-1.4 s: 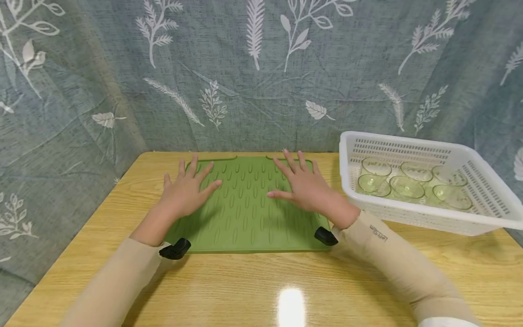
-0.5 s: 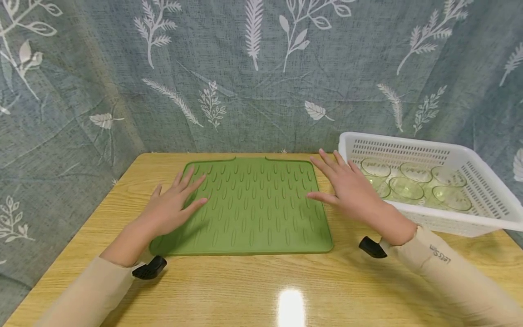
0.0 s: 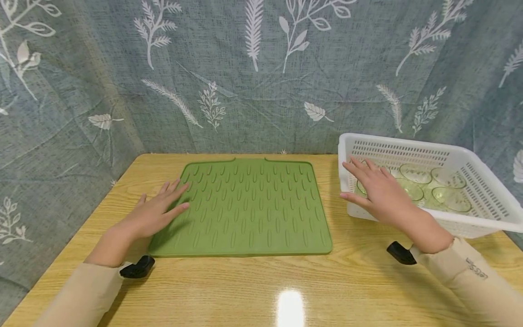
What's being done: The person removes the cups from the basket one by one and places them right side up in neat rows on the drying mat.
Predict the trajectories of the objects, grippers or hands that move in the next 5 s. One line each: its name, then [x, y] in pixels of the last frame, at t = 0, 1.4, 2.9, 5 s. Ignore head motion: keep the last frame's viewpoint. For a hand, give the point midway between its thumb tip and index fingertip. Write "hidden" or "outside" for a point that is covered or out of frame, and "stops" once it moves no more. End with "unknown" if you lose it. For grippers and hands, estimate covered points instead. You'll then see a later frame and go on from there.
green glass cup: [362, 188] [362, 188] [364, 182] [372, 168]
left hand: [182, 193] [174, 201] unknown
right hand: [328, 177] [357, 184] [349, 185] [356, 159]

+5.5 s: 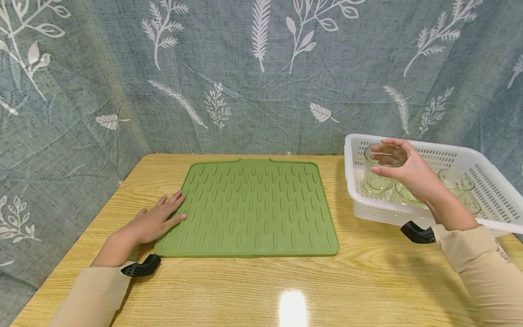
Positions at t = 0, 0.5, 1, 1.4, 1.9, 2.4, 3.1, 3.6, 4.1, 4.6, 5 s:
green glass cup: [382, 167] [368, 161] [333, 159] [308, 161] [279, 167] [263, 171] [243, 178] [232, 178] [223, 176] [218, 175] [218, 175]
right hand: [361, 156] [346, 150] [314, 148] [289, 151] [262, 157] [247, 161] [227, 170] [217, 169] [210, 166] [204, 166] [206, 167]

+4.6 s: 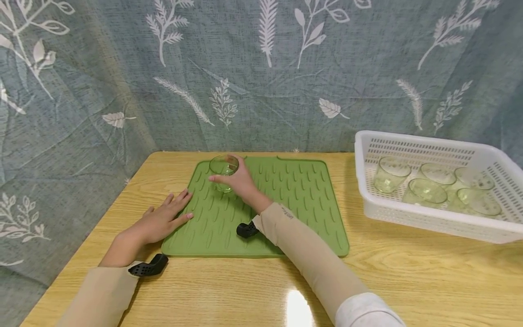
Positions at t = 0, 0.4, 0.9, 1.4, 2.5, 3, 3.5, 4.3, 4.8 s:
right hand: [210, 164] [212, 165] [215, 165] [220, 162] [240, 155] [255, 164] [288, 170] [348, 166] [365, 162]

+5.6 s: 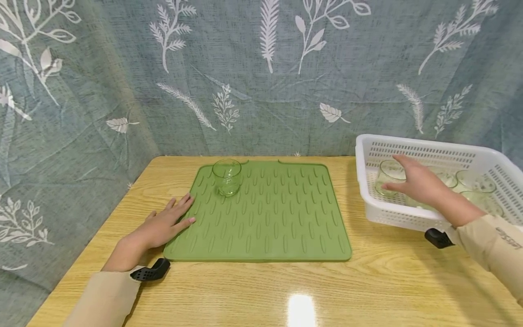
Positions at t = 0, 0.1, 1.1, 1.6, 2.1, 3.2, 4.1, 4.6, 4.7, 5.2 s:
green glass cup: [391, 178] [391, 178] [385, 182] [385, 182] [386, 178] [399, 165] [369, 172] [326, 182] [318, 186] [286, 198]
right hand: [372, 170] [373, 170] [370, 173] [369, 176] [371, 170] [382, 158] [345, 161] [306, 174] [299, 176] [265, 188]

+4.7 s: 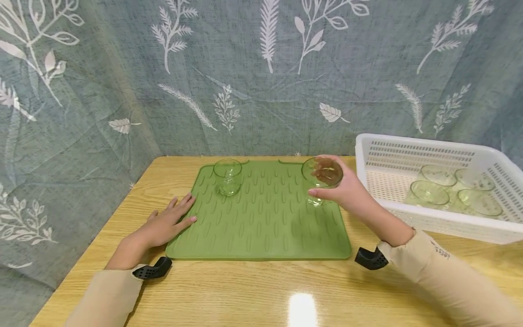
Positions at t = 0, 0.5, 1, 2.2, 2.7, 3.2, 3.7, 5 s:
green glass cup: [320, 181] [287, 194] [262, 201] [226, 206] [218, 208] [216, 208] stops
right hand: [300, 174] [267, 186] [243, 192] [210, 198] [204, 198] [203, 202] [203, 202] [240, 201]

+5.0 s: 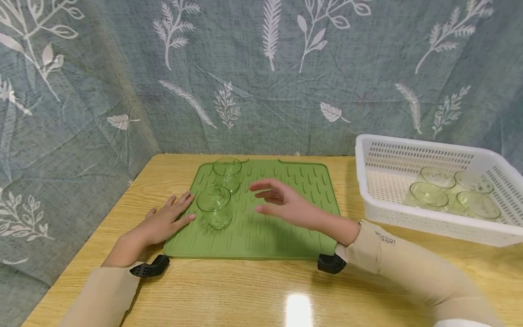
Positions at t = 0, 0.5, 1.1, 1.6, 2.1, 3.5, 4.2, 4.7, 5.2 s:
green glass cup: [427, 196] [427, 196] [427, 196] [427, 196] [427, 196] [427, 196] [419, 195] stops
right hand: [242, 196] [268, 194] [326, 182] [365, 178] [395, 177] [405, 192] [399, 191] [400, 195] [398, 189]

